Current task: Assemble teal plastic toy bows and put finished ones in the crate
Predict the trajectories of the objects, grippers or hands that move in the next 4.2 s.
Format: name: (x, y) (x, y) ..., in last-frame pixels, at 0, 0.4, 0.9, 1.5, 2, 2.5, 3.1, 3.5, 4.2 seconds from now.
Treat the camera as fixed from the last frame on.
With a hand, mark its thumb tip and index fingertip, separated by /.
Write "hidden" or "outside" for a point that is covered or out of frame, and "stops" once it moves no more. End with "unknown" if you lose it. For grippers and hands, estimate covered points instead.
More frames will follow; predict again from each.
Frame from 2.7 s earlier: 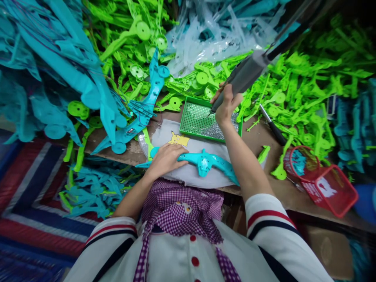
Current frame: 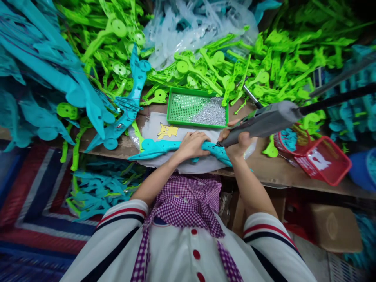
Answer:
gray electric screwdriver: (260, 125) (255, 120) (268, 108) (94, 14) (94, 14) (94, 14) (94, 14) (94, 14) (161, 53)
teal toy bow with green tips: (197, 150) (196, 149) (195, 148) (197, 153) (203, 154) (206, 151) (207, 148) (208, 146) (204, 143)
left hand: (209, 152)/(210, 143) (210, 152)/(210, 143) (210, 154)/(211, 143) (141, 160)/(145, 165) (145, 166)/(151, 164) (151, 142)/(149, 142) (166, 144)/(166, 139) (165, 142)/(165, 135) (165, 140)/(164, 135)
right hand: (242, 133)/(228, 131) (236, 132)/(226, 131) (244, 112)/(235, 107) (202, 155)/(199, 156) (171, 156)/(168, 161) (176, 148)/(174, 149) (176, 148)/(172, 154) (225, 93)/(236, 77) (168, 70)/(177, 65)

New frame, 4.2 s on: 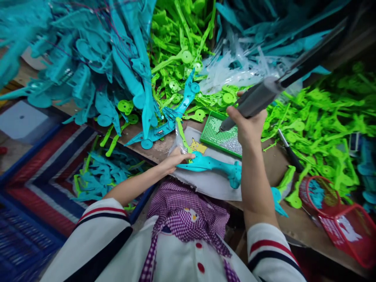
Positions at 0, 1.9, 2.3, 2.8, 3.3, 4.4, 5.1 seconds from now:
gray electric screwdriver: (251, 103) hidden (231, 150) (233, 159) (247, 161) (227, 151) (307, 177)
teal toy bow with green tips: (234, 172) (233, 170) (227, 171) (228, 170) (231, 171) (227, 171) (238, 175)
left hand: (197, 156)/(195, 150) (198, 157)/(198, 148) (198, 157)/(197, 149) (200, 155)/(199, 150) (200, 155)/(198, 148) (200, 156)/(199, 148) (184, 161)/(180, 151)

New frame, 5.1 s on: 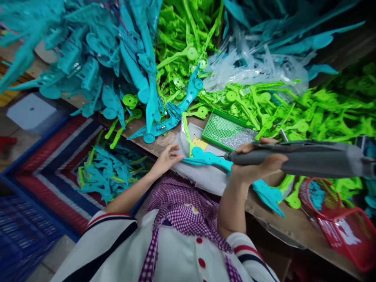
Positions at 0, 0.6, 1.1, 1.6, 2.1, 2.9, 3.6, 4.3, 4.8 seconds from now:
gray electric screwdriver: (297, 159) (271, 107) (250, 100) (251, 100) (261, 101) (219, 148) (278, 174) (277, 138) (291, 138)
left hand: (183, 155)/(180, 145) (184, 163)/(185, 160) (186, 161)/(184, 159) (185, 157)/(183, 156) (186, 158)/(184, 156) (186, 158)/(184, 156) (183, 158)/(184, 156) (183, 156)/(178, 158) (201, 165)/(200, 148)
right hand: (288, 153)/(259, 140) (261, 103)/(247, 106) (244, 97)/(235, 103) (241, 98)/(233, 102) (255, 95)/(245, 98) (199, 157)/(194, 149) (256, 173)/(244, 160) (258, 136)/(252, 134) (271, 135)/(261, 132)

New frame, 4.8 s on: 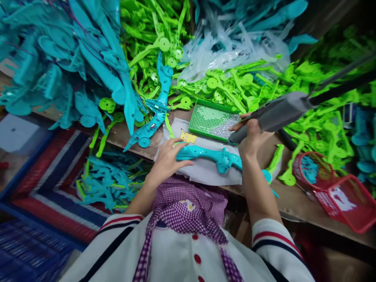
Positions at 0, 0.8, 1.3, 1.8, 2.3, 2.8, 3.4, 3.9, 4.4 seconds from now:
gray electric screwdriver: (270, 117) (236, 84) (234, 85) (244, 117) (248, 126) (225, 127) (234, 133) (232, 83) (230, 84)
left hand: (191, 160)/(188, 143) (195, 160)/(195, 146) (195, 160)/(194, 145) (195, 159)/(195, 145) (197, 151)/(198, 152) (195, 161)/(196, 147) (194, 159)/(196, 146) (196, 157)/(198, 143) (201, 155)/(202, 149)
right hand: (250, 117)/(242, 116) (225, 84)/(217, 89) (223, 85)/(217, 90) (233, 128)/(213, 125) (231, 138)/(210, 132) (209, 136)/(202, 131) (214, 135)/(206, 126) (221, 82)/(217, 90) (219, 86)/(211, 90)

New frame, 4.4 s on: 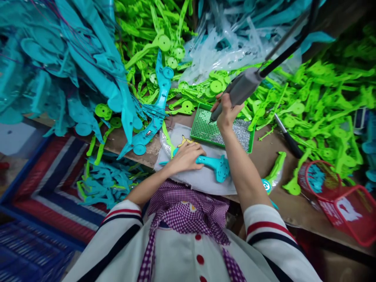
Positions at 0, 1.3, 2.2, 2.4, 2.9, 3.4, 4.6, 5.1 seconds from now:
gray electric screwdriver: (236, 92) (254, 149) (255, 151) (253, 151) (249, 149) hidden (311, 102) (371, 202)
left hand: (203, 164)/(204, 157) (205, 163)/(207, 155) (205, 161)/(204, 160) (205, 161)/(205, 160) (204, 164)/(205, 156) (205, 164)/(205, 157) (210, 167)/(214, 155) (211, 167)/(214, 161)
right hand: (225, 96)/(214, 97) (233, 158)/(216, 143) (235, 160)/(215, 145) (230, 160)/(213, 145) (228, 158)/(217, 146) unknown

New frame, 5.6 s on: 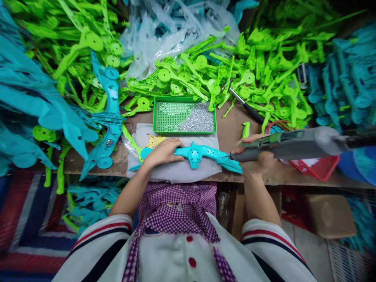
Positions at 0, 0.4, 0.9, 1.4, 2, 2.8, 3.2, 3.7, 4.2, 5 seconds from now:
gray electric screwdriver: (277, 145) (268, 144) (285, 145) (294, 113) (199, 71) (313, 142) (308, 154) (290, 149) (312, 135) (185, 74)

